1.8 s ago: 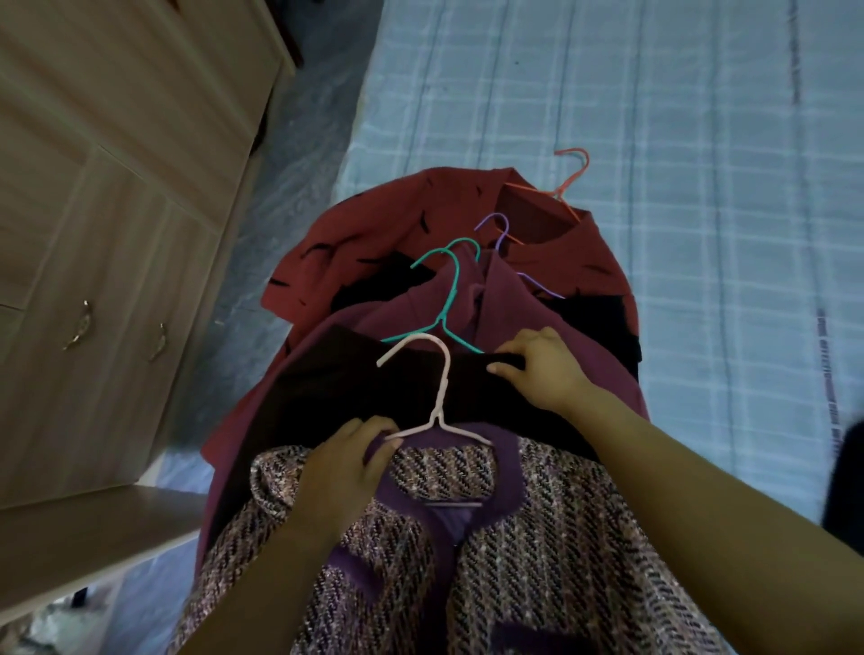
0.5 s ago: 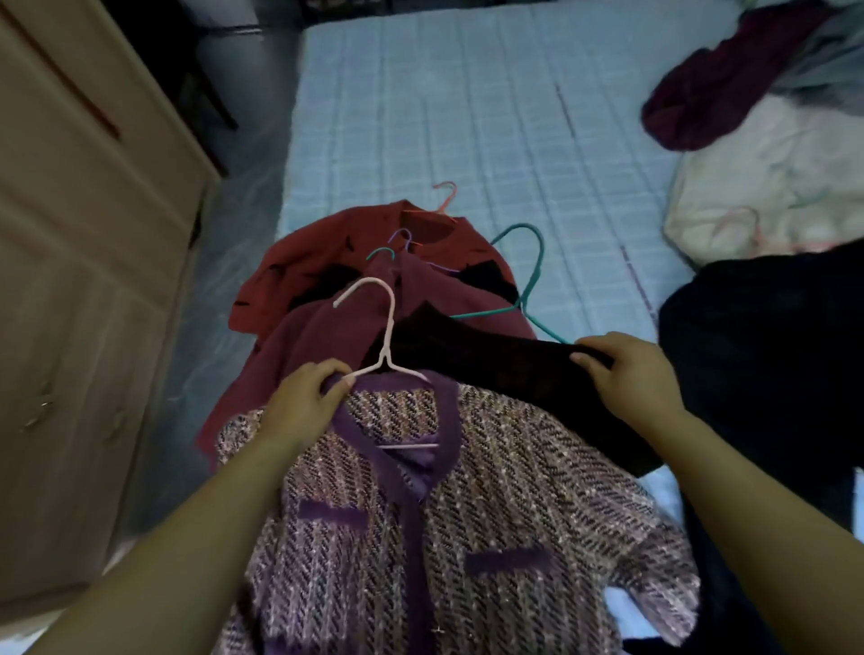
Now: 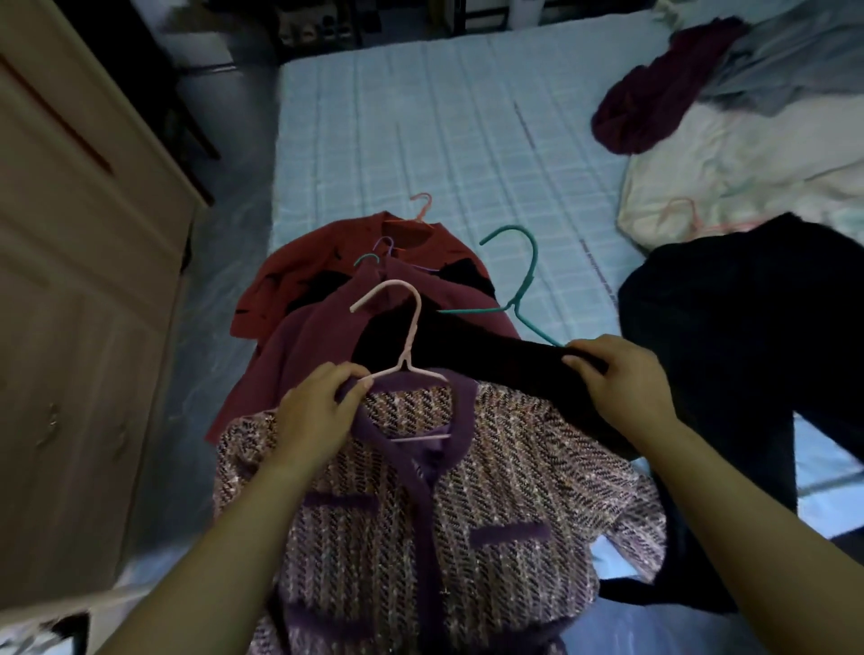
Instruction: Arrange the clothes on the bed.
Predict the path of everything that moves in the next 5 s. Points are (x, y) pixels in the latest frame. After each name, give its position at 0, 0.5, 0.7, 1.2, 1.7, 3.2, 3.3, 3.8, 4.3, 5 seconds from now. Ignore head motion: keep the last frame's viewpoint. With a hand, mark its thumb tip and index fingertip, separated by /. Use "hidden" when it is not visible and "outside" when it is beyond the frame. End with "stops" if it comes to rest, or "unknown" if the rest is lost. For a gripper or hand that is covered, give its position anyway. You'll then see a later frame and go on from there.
purple-trimmed tweed jacket on hanger: (429, 520) outside outside (356, 632) (434, 502) (409, 587) (425, 624) outside outside outside
dark brown pants on teal hanger: (513, 367) (584, 454) (638, 450) (550, 395) (543, 339) (538, 379) stops
left hand: (367, 379)/(371, 380) (302, 514)/(322, 535) (288, 432)/(299, 429) (282, 388)/(290, 388) (344, 354)/(349, 351) (355, 426)/(356, 399) (373, 446)/(376, 418) outside/(746, 597) outside outside
right hand: (566, 355)/(564, 348) (706, 412)/(698, 397) (804, 421)/(800, 395) (694, 335)/(703, 307) (602, 244)/(604, 235) (533, 441)/(523, 415) (575, 470)/(561, 439) outside outside outside

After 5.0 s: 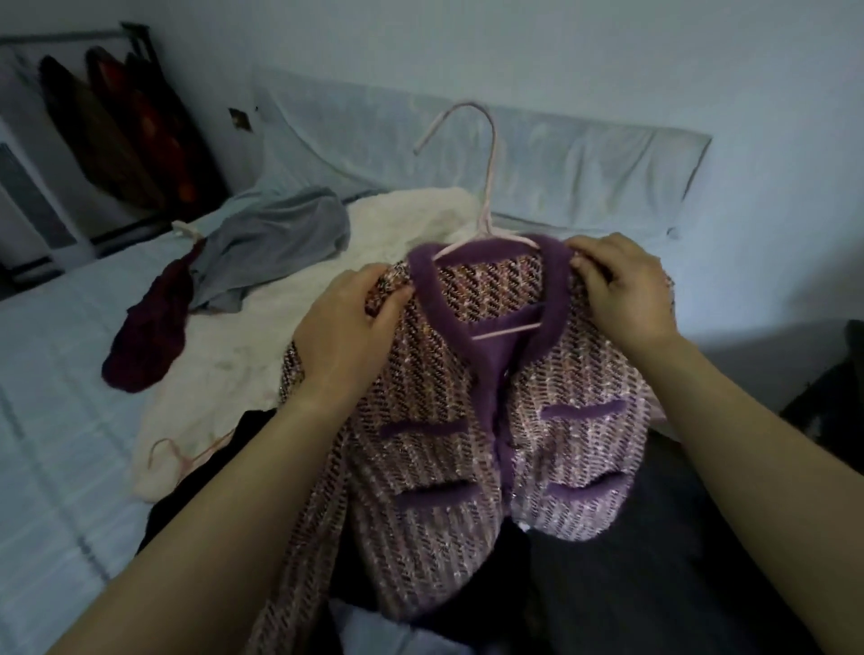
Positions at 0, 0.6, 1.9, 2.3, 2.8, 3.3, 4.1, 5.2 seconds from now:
purple-trimmed tweed jacket on hanger: (479, 412) (485, 273) (279, 528) stops
dark brown pants on teal hanger: outside outside outside outside outside outside hidden (82, 561)
left hand: (408, 280)/(395, 267) (401, 207)/(387, 199) outside outside outside outside unknown
right hand: (578, 255)/(568, 241) (474, 173)/(466, 171) outside outside outside outside outside (215, 443)/(215, 417)

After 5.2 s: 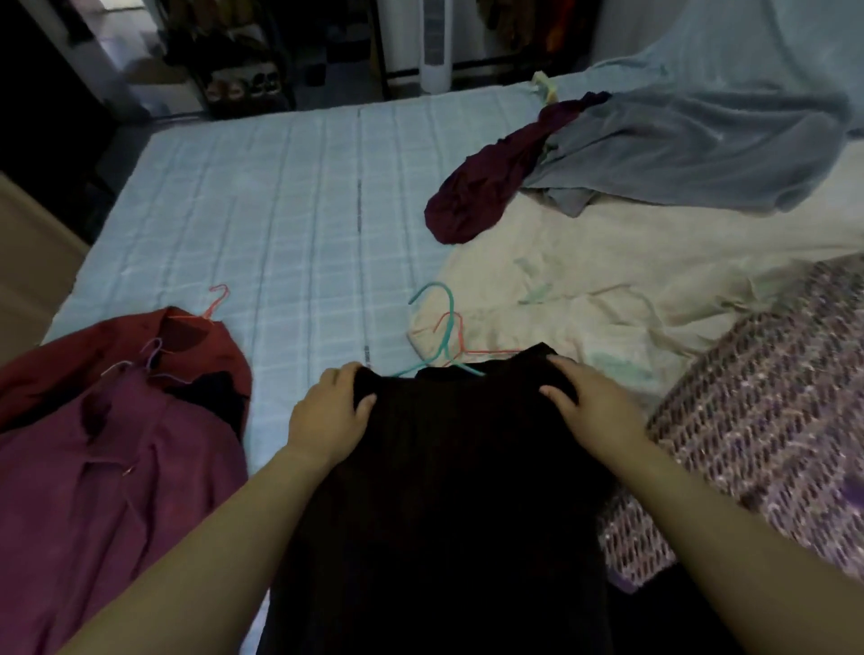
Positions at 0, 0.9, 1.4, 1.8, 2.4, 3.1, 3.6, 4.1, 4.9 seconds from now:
dark brown pants on teal hanger: (452, 513) (536, 460) stops
magenta coat on teal hanger: (108, 500) (108, 500) (108, 500) (149, 551) outside hidden outside outside outside
left hand: (372, 392)/(358, 366) (44, 519)/(65, 500) (39, 430)/(45, 416) (53, 433)/(61, 427) outside unknown
right hand: (541, 390)/(548, 357) (126, 497)/(171, 475) (155, 417)/(175, 402) (140, 422)/(153, 405) (1, 534)/(19, 509) unknown

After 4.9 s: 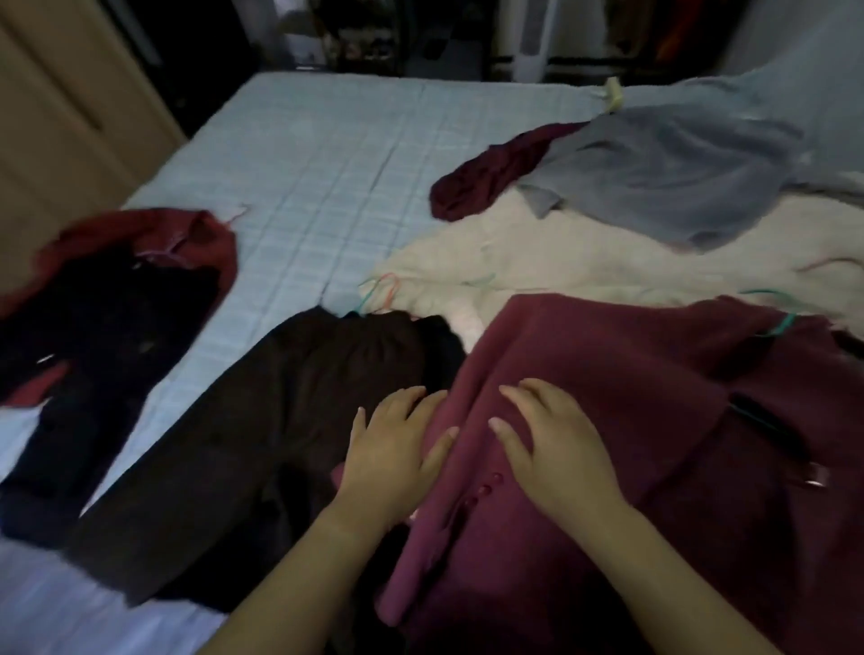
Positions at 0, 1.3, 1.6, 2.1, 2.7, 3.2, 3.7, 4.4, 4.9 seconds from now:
black drawstring pants on purple hanger: (108, 344) (108, 344) (108, 344) (153, 343) (154, 356) (92, 344) (54, 453) (265, 435) (314, 461)
left hand: (456, 426)/(444, 385) outside outside (110, 248)/(122, 240) (91, 254)/(100, 239) outside outside (109, 304)/(127, 266) (240, 318)/(251, 291)
right hand: (498, 416)/(503, 391) outside outside/(39, 289) (168, 271)/(193, 263) (170, 280)/(183, 277) (48, 286)/(52, 264) outside (234, 413)/(253, 381) (358, 353)/(383, 335)

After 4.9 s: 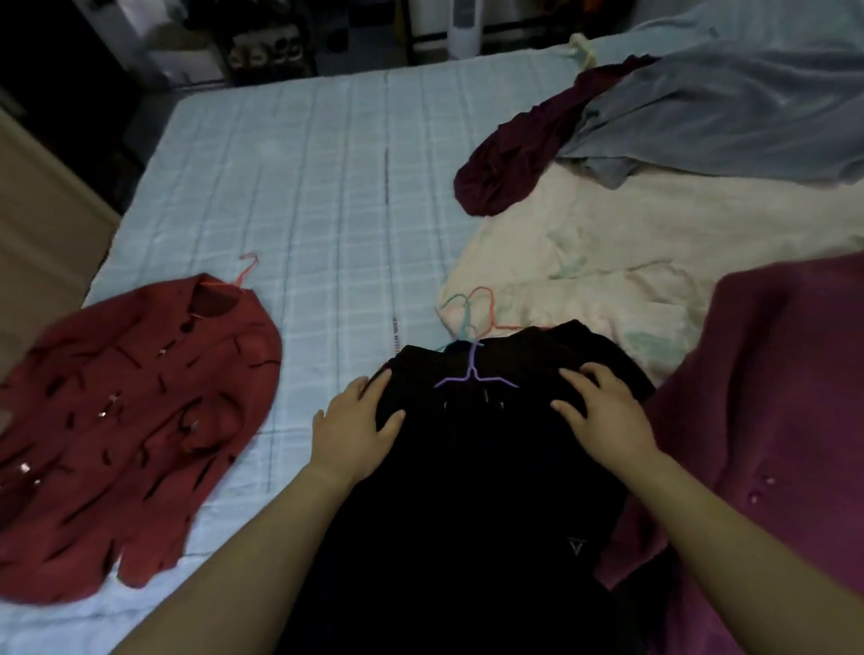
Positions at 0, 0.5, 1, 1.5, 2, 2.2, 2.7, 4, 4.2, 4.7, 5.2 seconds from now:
black drawstring pants on purple hanger: (459, 527) (446, 416) stops
red cardigan with black dashes on hanger: (142, 419) (142, 419) (142, 419) (165, 402) (154, 395) (111, 395) outside outside outside outside outside
left hand: (402, 408)/(384, 368) (255, 468)/(249, 440) (100, 420)/(112, 404) (153, 400)/(158, 383) (153, 399)/(159, 384) (118, 392)/(135, 379) outside unknown
right hand: (556, 401)/(565, 370) (338, 446)/(346, 414) (182, 410)/(200, 393) (232, 321)/(250, 305) (223, 310)/(229, 300) (180, 312)/(185, 302) (44, 399)/(52, 379) unknown

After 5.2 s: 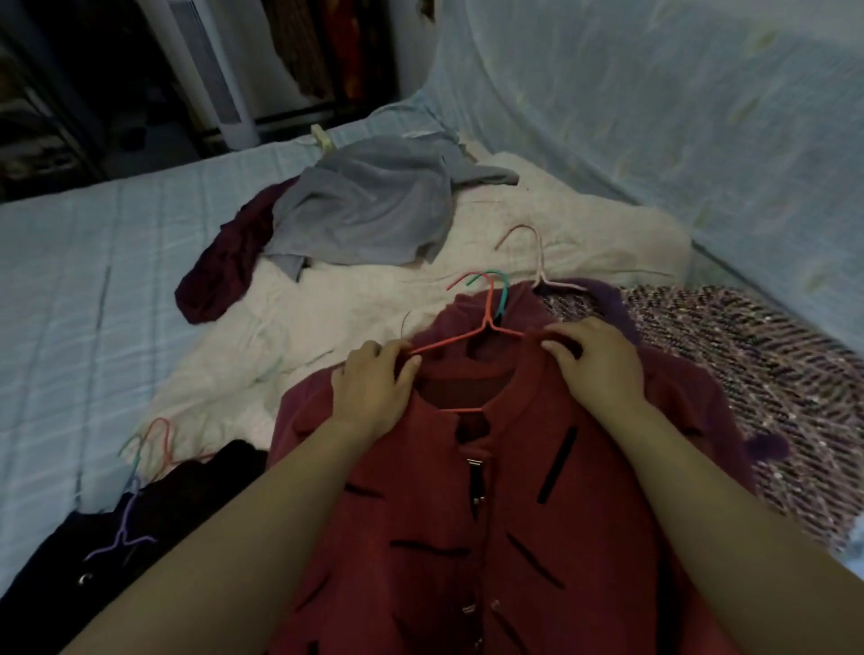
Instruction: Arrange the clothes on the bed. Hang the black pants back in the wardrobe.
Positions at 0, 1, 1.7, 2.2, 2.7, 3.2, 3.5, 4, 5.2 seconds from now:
black drawstring pants on purple hanger: (88, 581) (88, 581) (88, 581) outside outside hidden hidden hidden hidden
red cardigan with black dashes on hanger: (493, 533) (301, 593) (301, 593) (301, 593) (301, 593) hidden hidden hidden hidden
left hand: (415, 355)/(409, 347) outside/(11, 621) (28, 632)/(50, 607) outside unknown
right hand: (545, 342)/(546, 328) (123, 576)/(151, 535) (158, 577)/(174, 550) (102, 618)/(118, 595) outside unknown

